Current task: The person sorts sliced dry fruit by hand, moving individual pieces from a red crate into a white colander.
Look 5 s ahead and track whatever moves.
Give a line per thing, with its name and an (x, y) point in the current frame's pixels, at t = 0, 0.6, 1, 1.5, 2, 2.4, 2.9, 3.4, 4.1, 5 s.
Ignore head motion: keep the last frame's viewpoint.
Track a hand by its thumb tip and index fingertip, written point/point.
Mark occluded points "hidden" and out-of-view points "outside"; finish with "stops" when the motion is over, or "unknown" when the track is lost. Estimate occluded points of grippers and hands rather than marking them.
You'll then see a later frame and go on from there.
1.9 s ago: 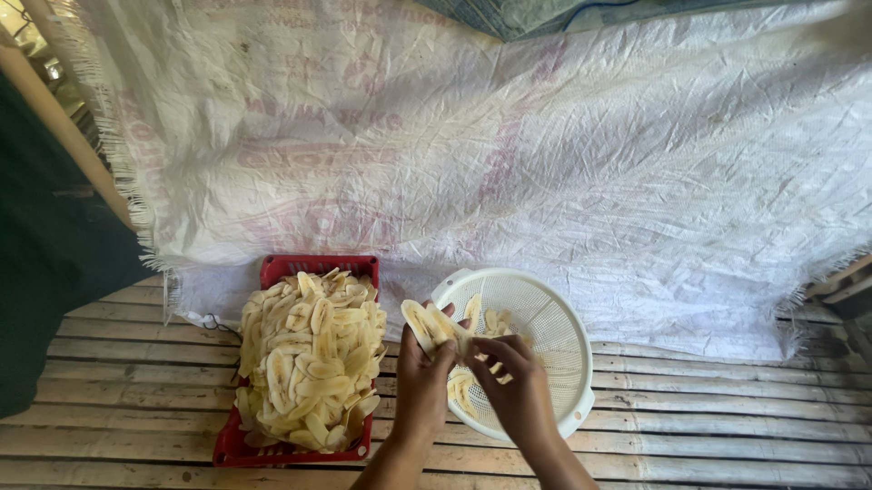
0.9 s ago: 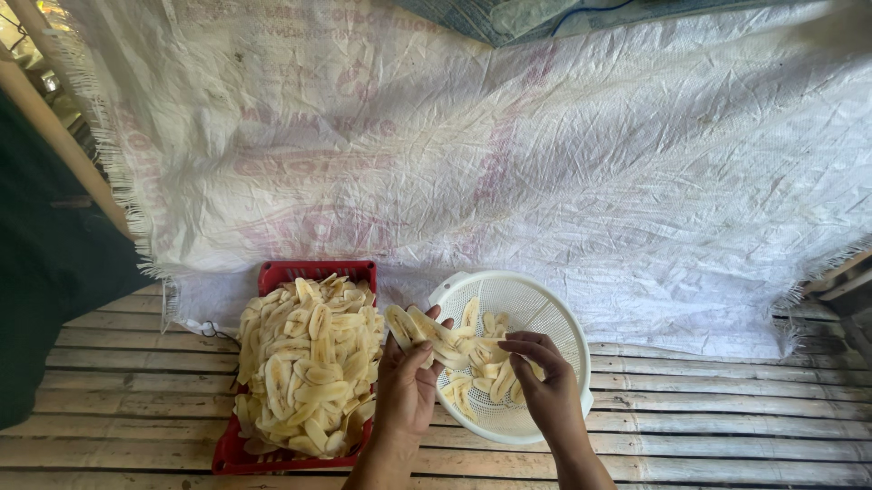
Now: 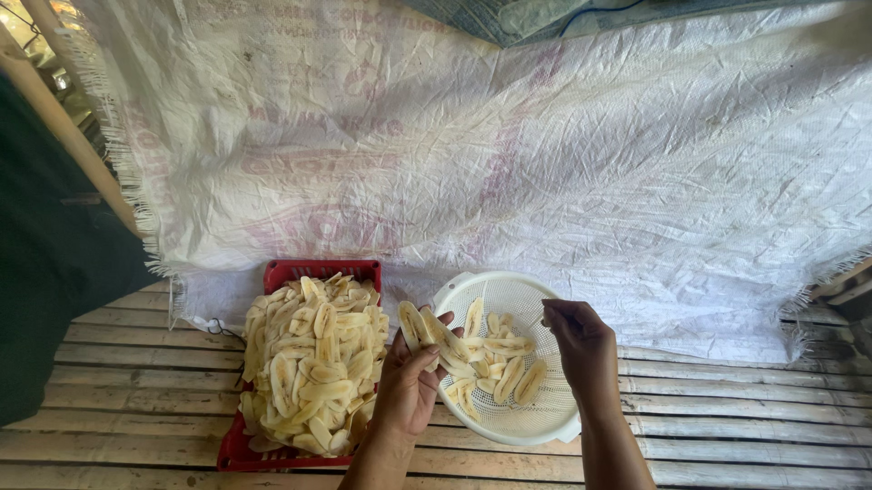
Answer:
bunch of banana slices: (432, 336) (444, 338) (439, 340) (430, 339) (445, 345) (480, 364) (455, 346) (433, 333) (444, 332) (463, 340)
left hand: (433, 348)/(427, 311) (445, 349)/(440, 310) (446, 349)/(443, 314) (442, 338)/(439, 317) (456, 350)/(443, 321) (495, 381)/(481, 335) (450, 353)/(446, 315) (453, 351)/(438, 317) (466, 359)/(449, 318) (471, 351)/(456, 305)
right hand: (547, 314)/(545, 305) (496, 342)/(485, 333) (515, 337)/(505, 327) (532, 328)/(522, 319) (522, 332)/(513, 321) (488, 335)/(484, 325) (532, 336)/(526, 325) (500, 355)/(491, 341) (536, 316)/(525, 306) (554, 311)/(545, 319)

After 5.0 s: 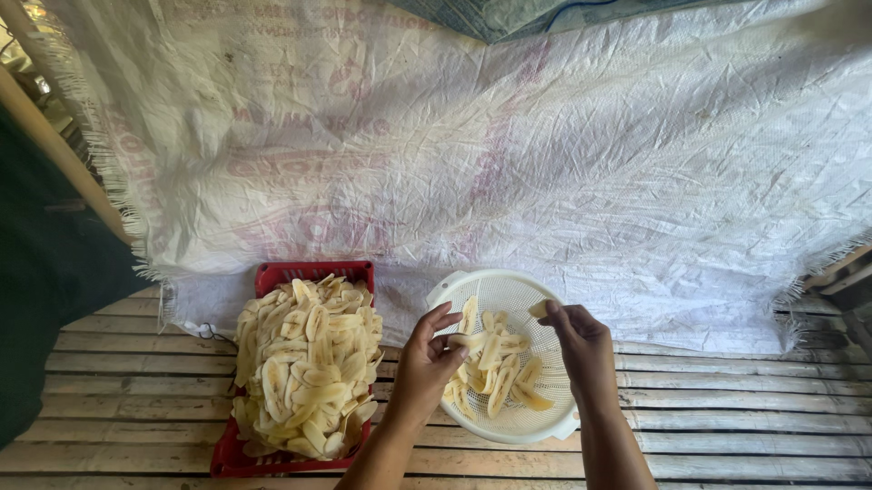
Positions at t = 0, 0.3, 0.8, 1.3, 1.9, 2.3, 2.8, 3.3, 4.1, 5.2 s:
bunch of banana slices: (459, 340) (479, 338) hidden hidden hidden hidden hidden hidden hidden hidden
long banana slice: hidden hidden (328, 286) (344, 298) (498, 339) hidden hidden hidden hidden hidden
thin banana slice: hidden hidden hidden hidden hidden (361, 304) (438, 342) hidden hidden hidden
small stack of banana slices: hidden hidden hidden hidden hidden hidden hidden hidden (385, 300) (427, 332)
left hand: (468, 351)/(452, 305) (490, 350)/(479, 302) (330, 338)/(334, 292) (330, 292)/(334, 293) (347, 324)/(347, 302) (363, 317)/(356, 310) (443, 364)/(440, 357) (298, 319)/(292, 305) (369, 284)/(367, 283) (413, 323)/(416, 325)
right hand: (551, 310)/(542, 318) (529, 323)/(525, 305) (518, 328)/(510, 319) (484, 341)/(476, 329) (503, 326)/(497, 312) (469, 338)/(464, 318) (446, 342)/(442, 336) (509, 327)/(513, 308) (422, 344)/(430, 317) (520, 315)/(510, 308)

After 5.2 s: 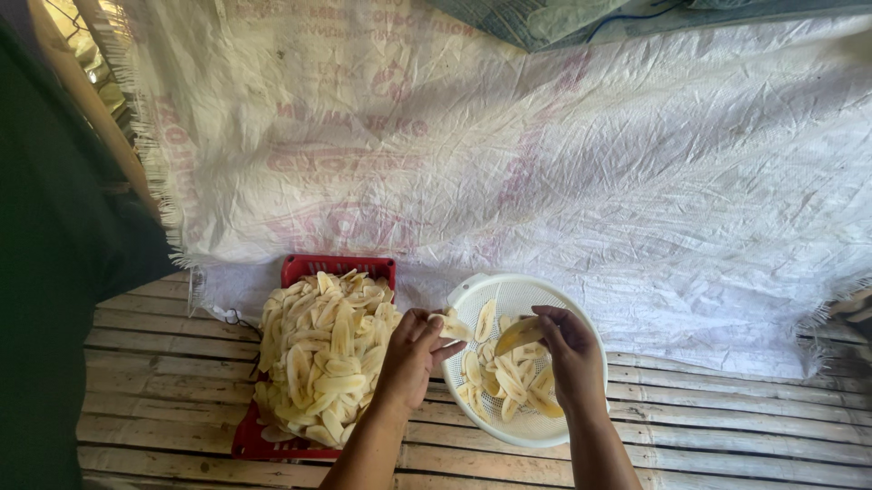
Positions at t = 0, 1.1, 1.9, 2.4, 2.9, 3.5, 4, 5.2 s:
bunch of banana slices: hidden (351, 316) (355, 290) (449, 337) (459, 353) (453, 345) (467, 355) (482, 345)
left hand: (438, 317)/(440, 319) (354, 339)/(351, 315) (356, 298)/(354, 281) (440, 334)/(457, 334) (441, 342)/(461, 348) (435, 339)/(456, 341) (453, 345)/(472, 350) (484, 371)/(476, 323)
right hand: (544, 317)/(533, 309) (524, 331)/(526, 315) (455, 355)/(456, 331) (469, 371)/(469, 339) (486, 362)/(480, 350) (515, 338)/(515, 329) (484, 357)/(477, 346) (489, 355)/(486, 335)

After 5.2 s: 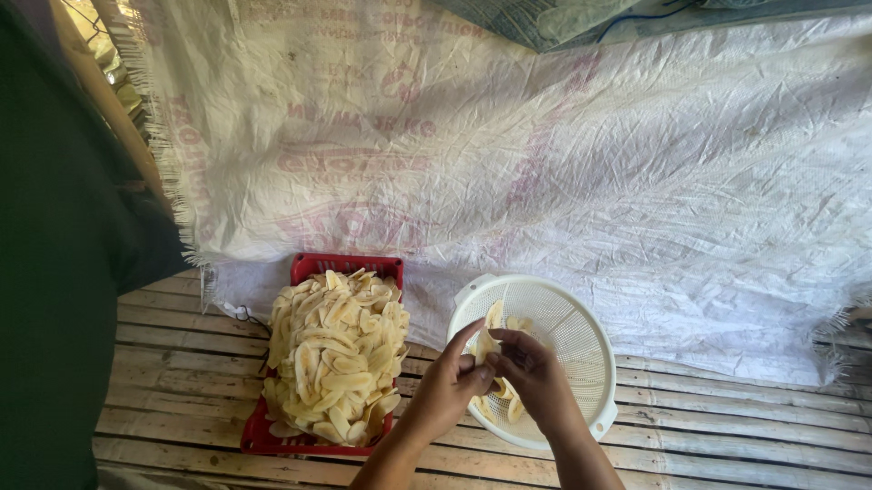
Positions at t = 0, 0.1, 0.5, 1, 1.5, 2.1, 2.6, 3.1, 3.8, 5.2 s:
bunch of banana slices: hidden hidden hidden hidden hidden (346, 335) (354, 332) (425, 334) (471, 361) (457, 339)
left hand: (487, 373)/(479, 324) (475, 363)/(460, 310) (342, 306)/(307, 301) (370, 342)/(392, 335) (343, 381)/(352, 337) (334, 389)/(354, 358) (368, 341)/(361, 303) (424, 330)/(433, 320) (467, 348)/(478, 343) (448, 348)/(447, 323)
right hand: (491, 357)/(489, 337) (502, 345)/(500, 326) (541, 323)/(540, 308) (543, 335)/(541, 322) (529, 341)/(525, 328) (513, 344)/(509, 332) (489, 348)/(483, 337) (453, 358)/(442, 337) (478, 344)/(478, 329) (478, 360)/(488, 330)

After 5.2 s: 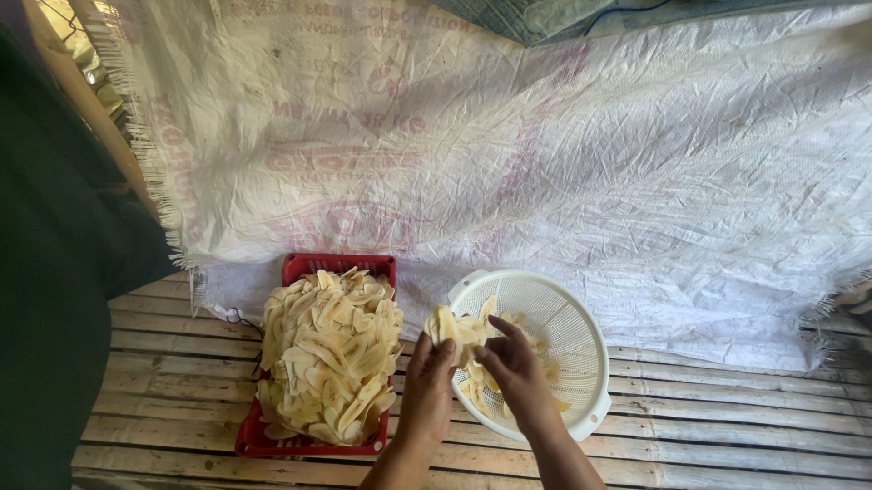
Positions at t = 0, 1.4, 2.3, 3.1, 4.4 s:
left hand: (448, 342)/(447, 317) (442, 347)/(459, 338) (454, 352)/(467, 334) (449, 340)/(445, 319) (462, 328)/(459, 319)
right hand: (478, 354)/(488, 323) (521, 334)/(510, 315) (472, 368)/(484, 356) (519, 345)/(515, 336) (553, 326)/(555, 303)

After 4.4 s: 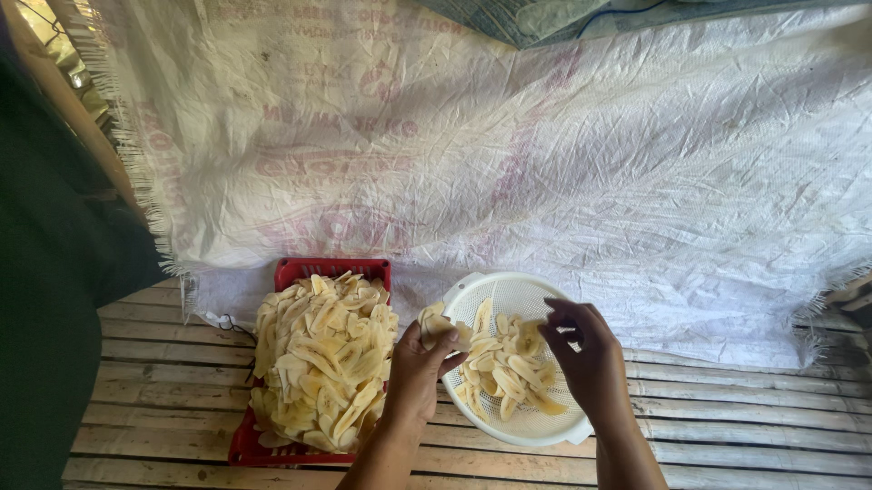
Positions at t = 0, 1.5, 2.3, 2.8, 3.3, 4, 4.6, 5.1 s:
bunch of banana slices: (441, 328) (467, 356) (486, 366) hidden hidden hidden hidden hidden
large clump of banana slices: hidden hidden (284, 339) (284, 339) (292, 339) (296, 332) (290, 327) (291, 311)
left hand: (454, 334)/(451, 324) (465, 355)/(482, 351) (488, 378)/(490, 372) (289, 337)/(260, 346) (315, 347)/(274, 340) (310, 346)/(291, 327) (295, 347)/(287, 328) (277, 320)/(275, 298)
right hand: (544, 330)/(546, 308) (519, 334)/(511, 322) (495, 363)/(488, 342) (533, 333)/(525, 327) (518, 342)/(509, 336) (492, 359)/(486, 352) (476, 358)/(469, 350) (387, 338)/(379, 324)

